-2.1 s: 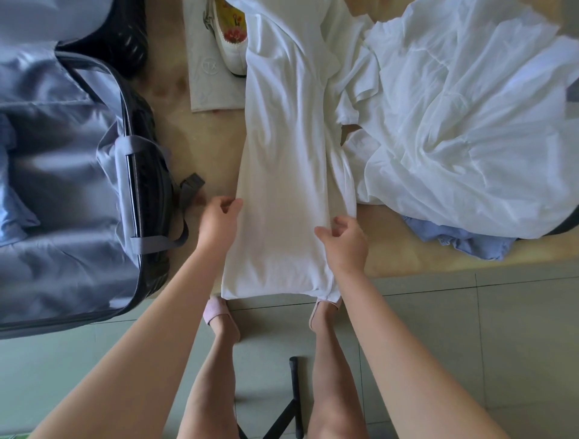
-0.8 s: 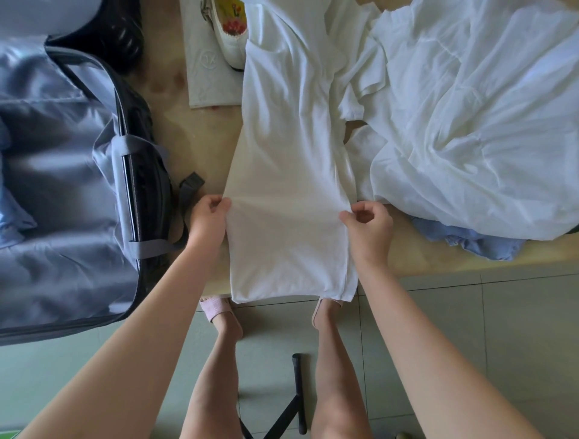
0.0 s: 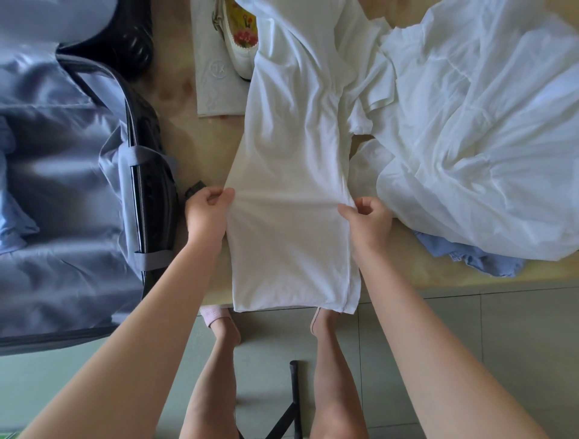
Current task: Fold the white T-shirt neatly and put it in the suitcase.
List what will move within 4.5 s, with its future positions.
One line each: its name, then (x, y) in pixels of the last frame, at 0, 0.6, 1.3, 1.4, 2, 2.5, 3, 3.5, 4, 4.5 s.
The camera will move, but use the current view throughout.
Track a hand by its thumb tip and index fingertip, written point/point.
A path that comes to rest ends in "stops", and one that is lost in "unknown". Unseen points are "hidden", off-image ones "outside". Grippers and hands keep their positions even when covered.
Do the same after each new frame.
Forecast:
white T-shirt: (295, 156) (294, 156) (293, 155) (293, 154) (296, 154) (294, 150) (288, 147) (286, 156) (283, 154) (279, 144)
left hand: (229, 187)/(227, 188) (241, 171)/(235, 173) (243, 165)/(234, 161) (246, 158)/(236, 153) (254, 126)/(247, 122) (241, 138)/(233, 134) (232, 114)/(223, 122) (231, 99)/(235, 108) (238, 89)/(241, 102) (219, 89)/(221, 93)
right hand: (340, 205)/(349, 207) (327, 189)/(335, 188) (336, 173)/(345, 167) (338, 166)/(345, 163) (342, 146)/(348, 152) (355, 159)/(366, 148) (357, 160)/(368, 134) (325, 91)/(335, 68) (231, 18)/(245, 0) outside

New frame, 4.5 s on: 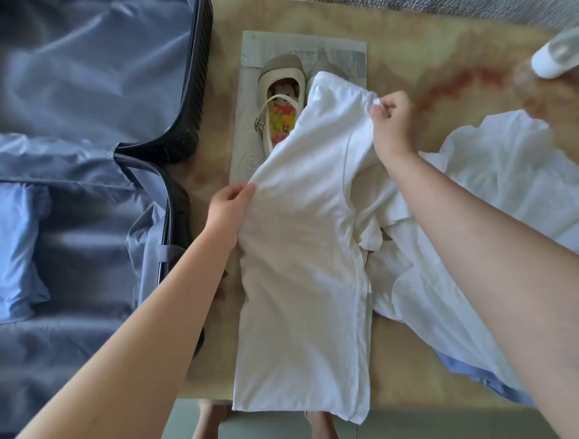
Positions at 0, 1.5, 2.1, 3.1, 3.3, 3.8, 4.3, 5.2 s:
white T-shirt: (301, 240) (298, 225) (294, 237) (302, 243) (307, 243) (311, 244) (315, 243) (316, 249)
left hand: (252, 184)/(253, 186) (248, 153)/(255, 163) (234, 164)/(231, 161) (306, 158)/(308, 140) (309, 151)/(314, 142) (334, 132)/(328, 133) (344, 131)/(344, 131) (301, 119)/(289, 98)
right hand: (371, 107)/(374, 111) (288, 34)/(291, 45) (318, 77)/(313, 75) (345, 150)/(344, 136) (335, 145)/(345, 122) (334, 137)/(336, 140) (380, 151)/(381, 164) (394, 199)/(409, 190)

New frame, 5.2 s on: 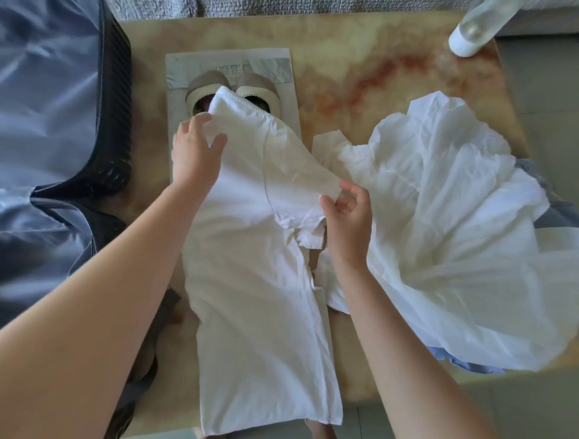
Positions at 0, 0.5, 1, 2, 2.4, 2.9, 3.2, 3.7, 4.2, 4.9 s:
white T-shirt: (258, 258) (255, 256) (255, 255) (252, 253) (258, 252) (258, 252) (258, 248) (268, 247) (263, 248) (260, 253)
left hand: (221, 133)/(208, 114) (201, 95)/(199, 124) (212, 97)/(220, 98) (207, 138)/(196, 108) (274, 215)/(279, 190) (292, 229)/(291, 210) (313, 257)/(292, 239) (331, 242)/(341, 220) (186, 180)/(191, 180) (211, 193)/(221, 208)
right hand: (324, 197)/(339, 185) (318, 203)/(339, 187) (311, 204)/(336, 176) (321, 193)/(357, 145) (324, 222)/(363, 188) (330, 198)/(343, 178) (332, 186)/(337, 182) (365, 152)/(350, 129) (291, 152)/(296, 130) (183, 83)/(198, 93)

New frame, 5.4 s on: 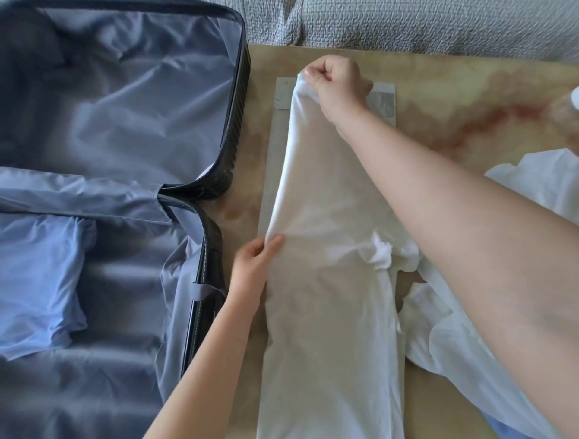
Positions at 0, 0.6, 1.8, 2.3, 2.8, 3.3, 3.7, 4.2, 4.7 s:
white T-shirt: (330, 272) (324, 280) (327, 281) (325, 279) (334, 276) (341, 273) (338, 279) (339, 282) (336, 284)
left hand: (283, 235)/(289, 243) (272, 243)/(273, 247) (281, 198)/(285, 211) (277, 172)/(284, 188) (286, 140)/(288, 140) (285, 133)/(279, 129) (288, 173)/(263, 162) (288, 257)/(291, 266) (274, 265)/(265, 267)
right hand: (314, 64)/(307, 71) (377, 152)/(389, 138) (405, 239)/(402, 266) (402, 232)/(402, 250) (415, 218)/(421, 220) (453, 199)/(441, 220) (418, 251)/(421, 247) (380, 287)/(392, 286) (401, 291)/(401, 295)

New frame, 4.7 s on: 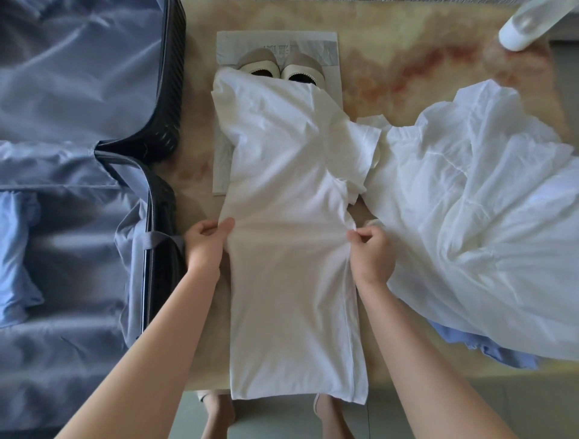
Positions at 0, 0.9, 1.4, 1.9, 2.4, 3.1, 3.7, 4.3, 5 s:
white T-shirt: (291, 226) (289, 226) (290, 228) (289, 232) (288, 231) (285, 195) (283, 187) (287, 186) (289, 195)
left hand: (232, 217)/(223, 221) (235, 267)/(235, 281) (247, 315)/(242, 320) (242, 369)/(241, 374) (234, 350)/(211, 332) (243, 278)/(201, 247) (240, 203)/(209, 179) (231, 261)/(213, 247) (228, 298)/(213, 278)
right hand: (354, 228)/(355, 232) (348, 298)/(353, 302) (344, 330)/(359, 330) (352, 365)/(363, 371) (352, 357)/(365, 367) (342, 278)/(366, 247) (351, 190)/(363, 175) (341, 251)/(351, 244) (358, 278)/(360, 278)

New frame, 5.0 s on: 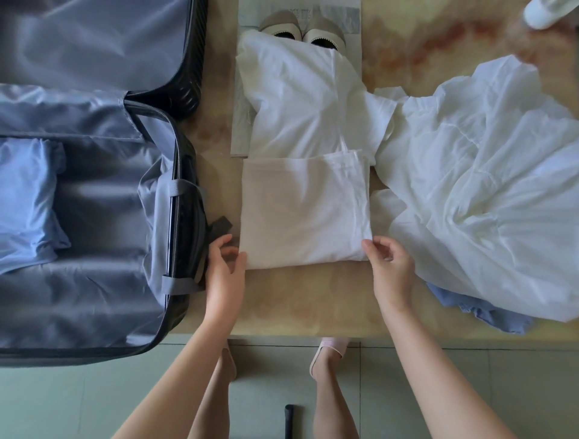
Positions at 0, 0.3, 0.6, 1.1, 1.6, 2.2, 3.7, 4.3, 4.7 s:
white T-shirt: (308, 156) (308, 158) (307, 163) (306, 191) stops
left hand: (243, 251)/(230, 233) (248, 252)/(223, 227) (252, 259)/(224, 234) (246, 299)/(222, 271) (251, 274)/(222, 257) (245, 226)/(222, 213) (270, 177)/(263, 134) (295, 183)/(288, 136) (314, 144)/(306, 123)
right hand: (366, 240)/(368, 240) (360, 257)/(362, 260) (353, 261)/(355, 263) (362, 292)/(368, 304) (359, 282)/(364, 287) (356, 256)/(360, 257) (356, 158)/(368, 173) (361, 166)/(366, 171) (344, 166)/(343, 146)

